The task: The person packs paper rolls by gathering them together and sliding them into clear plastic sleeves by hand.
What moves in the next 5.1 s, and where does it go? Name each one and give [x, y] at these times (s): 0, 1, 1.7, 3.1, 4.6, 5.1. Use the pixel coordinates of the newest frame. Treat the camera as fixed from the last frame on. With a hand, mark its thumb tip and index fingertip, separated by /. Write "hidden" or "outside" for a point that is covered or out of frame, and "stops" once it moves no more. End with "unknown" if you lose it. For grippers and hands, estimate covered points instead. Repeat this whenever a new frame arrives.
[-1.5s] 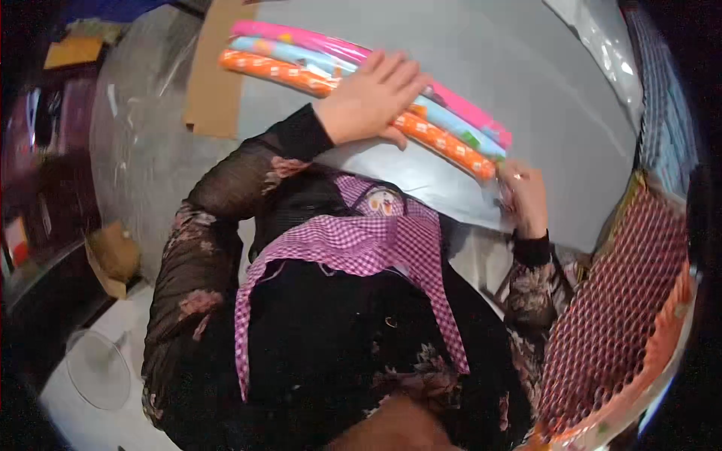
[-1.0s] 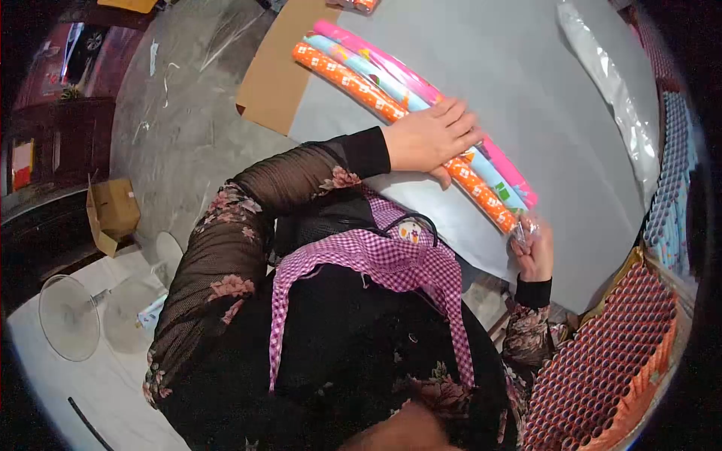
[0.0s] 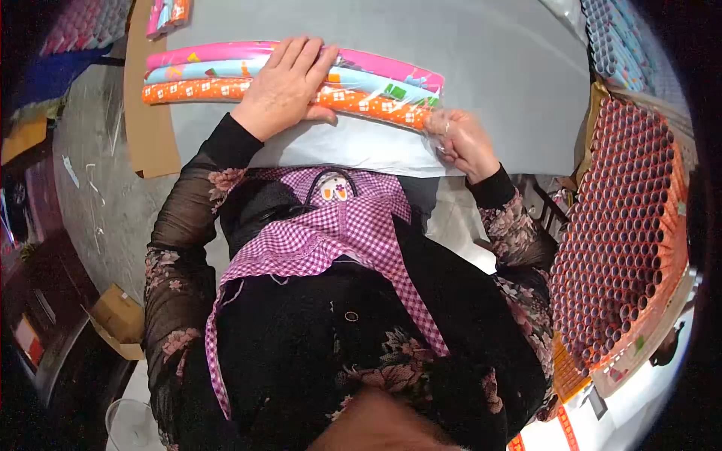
three wrapping paper rolls in a clear sleeve: [298, 76] [275, 71] [272, 68] [292, 70] [270, 71] [271, 70]
left hand: [330, 115]/[334, 47] [322, 117]/[320, 44] [186, 93]/[161, 59] [261, 102]/[256, 40] [264, 110]/[252, 40] [264, 109]/[250, 41]
right hand: [425, 116]/[431, 129] [425, 125]/[431, 62] [428, 116]/[432, 80] [252, 97]/[273, 44] [447, 74]/[452, 65] [444, 90]/[453, 82]

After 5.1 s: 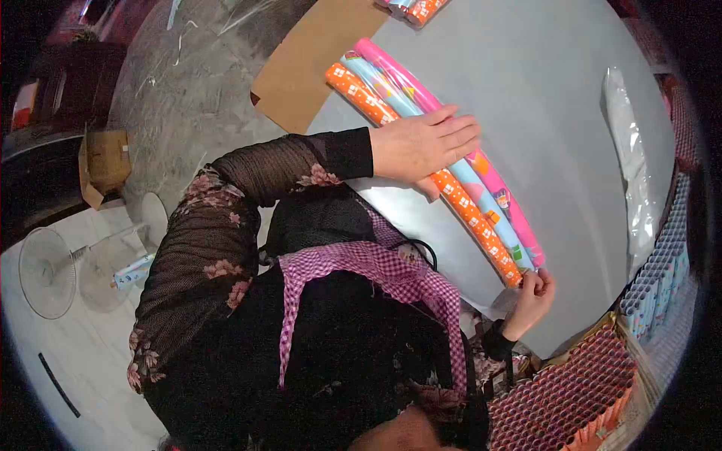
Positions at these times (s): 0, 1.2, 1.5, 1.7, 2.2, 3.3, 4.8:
three wrapping paper rolls in a clear sleeve: [451, 158] [473, 181] [474, 181] [466, 171] [461, 172] [475, 185] [469, 211]
left hand: [431, 196]/[473, 138] [438, 192]/[483, 140] [433, 188]/[479, 136] [430, 191]/[476, 135] [420, 157]/[464, 115] [411, 111]/[426, 83] [455, 228]/[501, 198]
right hand: [531, 274]/[539, 270] [522, 279]/[529, 276] [512, 286]/[551, 266] [521, 279]/[552, 255] [514, 292]/[510, 288] [486, 308]/[485, 316] [514, 304]/[529, 291]

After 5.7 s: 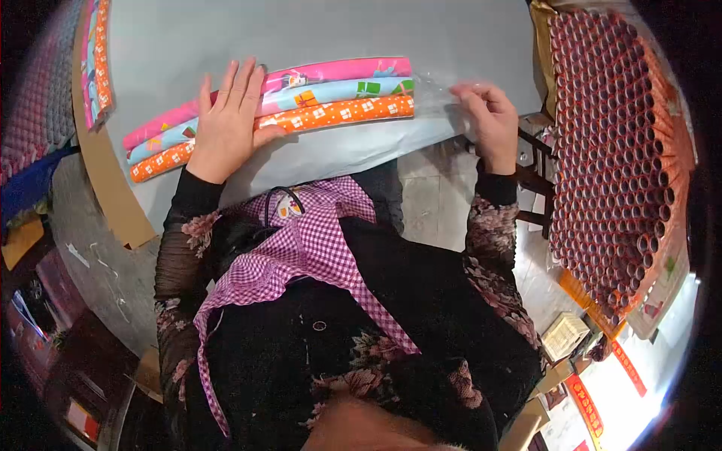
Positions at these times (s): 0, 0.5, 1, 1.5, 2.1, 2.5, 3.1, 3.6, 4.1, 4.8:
three wrapping paper rolls in a clear sleeve: [273, 104] [254, 112] [257, 113] [259, 110] [244, 108] [239, 109] [248, 117] [259, 116] [253, 118] [245, 108]
left hand: [282, 128]/[259, 68] [277, 128]/[252, 73] [277, 134]/[253, 73] [277, 130]/[254, 71] [277, 138]/[249, 78] [277, 139]/[249, 80] [276, 138]/[255, 79] [278, 140]/[257, 78] [276, 139]/[257, 77] [273, 143]/[251, 82]
right hand: [466, 92]/[462, 88] [452, 105]/[428, 86] [442, 102]/[423, 87] [457, 110]/[429, 95] [414, 99]/[416, 106] [410, 99]/[412, 104] [420, 119]/[414, 120] [407, 110]/[405, 115] [414, 106]/[406, 115] [422, 104]/[412, 110]

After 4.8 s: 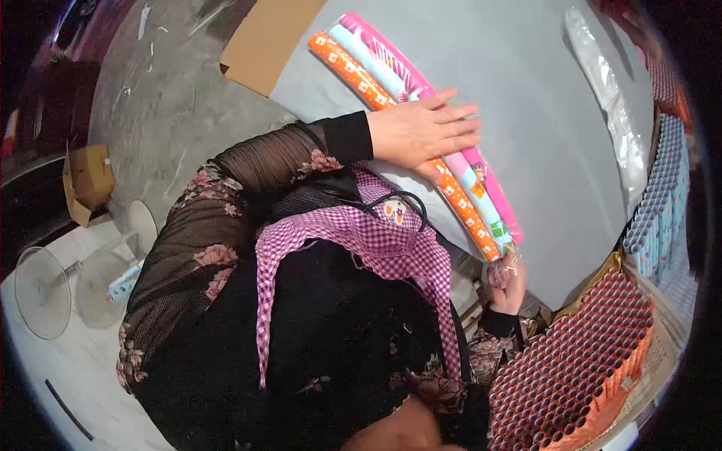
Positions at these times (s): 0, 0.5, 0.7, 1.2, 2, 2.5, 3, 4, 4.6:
three wrapping paper rolls in a clear sleeve: [434, 130] [439, 141] [440, 148] [435, 145] [435, 137] [426, 136] [426, 133] [423, 145] [417, 134]
right hand: [512, 250]/[503, 247] [516, 252]/[505, 252] [513, 254]/[505, 252] [504, 253]/[499, 248] [506, 252]/[503, 257] [491, 262]/[490, 262] [506, 256]/[508, 264] [487, 259]/[486, 263] [492, 255]/[492, 268]

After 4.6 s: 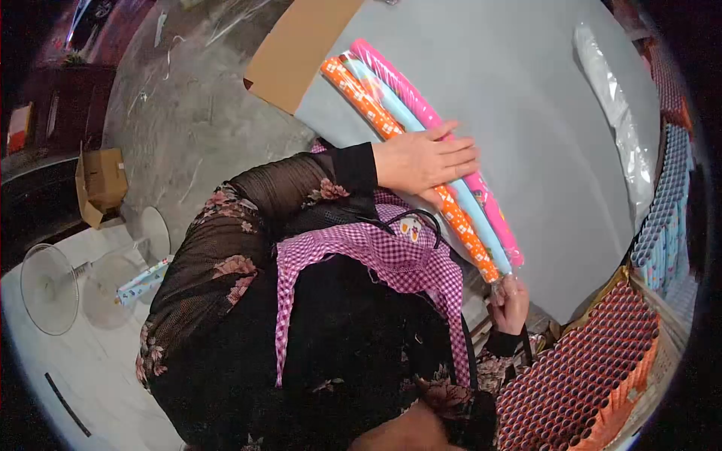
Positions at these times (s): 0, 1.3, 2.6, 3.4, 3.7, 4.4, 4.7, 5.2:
three wrapping paper rolls in a clear sleeve: [438, 152] [454, 172] [441, 155] [438, 155] [439, 155] [455, 174] [457, 172] [462, 171]
left hand: [439, 208]/[476, 165] [448, 200]/[484, 157] [451, 207]/[487, 160] [448, 207]/[484, 166] [451, 207]/[488, 167] [453, 203]/[490, 166] [454, 197]/[490, 161] [455, 192]/[491, 157]
right hand: [508, 274]/[507, 286] [516, 268]/[510, 269] [531, 257]/[527, 262] [531, 253]/[528, 252] [532, 255]/[528, 248] [521, 262]/[516, 265] [525, 254]/[521, 256] [535, 284]/[531, 266]

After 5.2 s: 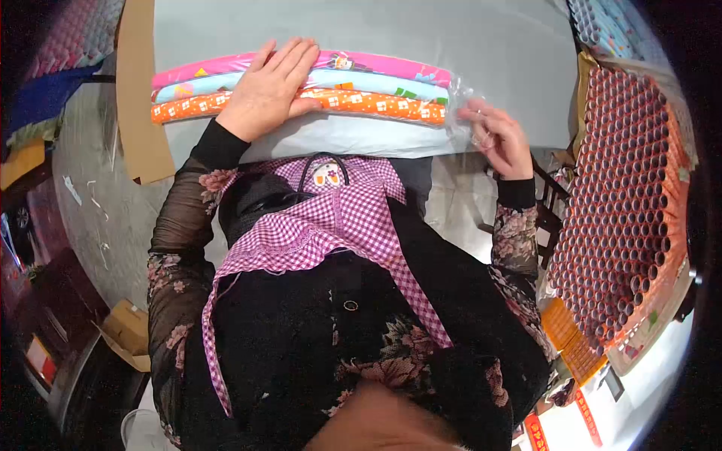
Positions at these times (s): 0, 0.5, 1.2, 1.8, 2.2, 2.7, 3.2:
three wrapping paper rolls in a clear sleeve: [305, 81] [288, 71] [262, 78] [265, 82] [302, 71] [272, 76] [198, 41]
left hand: [316, 102]/[314, 47] [310, 108]/[300, 42] [115, 112]/[136, 78] [177, 111]/[159, 79] [205, 127]/[182, 75] [204, 145]/[168, 93] [194, 137]/[142, 127]
right hand: [484, 118]/[468, 104] [494, 105]/[488, 112] [441, 64]/[447, 39] [409, 58]/[419, 32] [194, 131]/[183, 82] [418, 87]/[427, 24] [465, 56]/[478, 37]

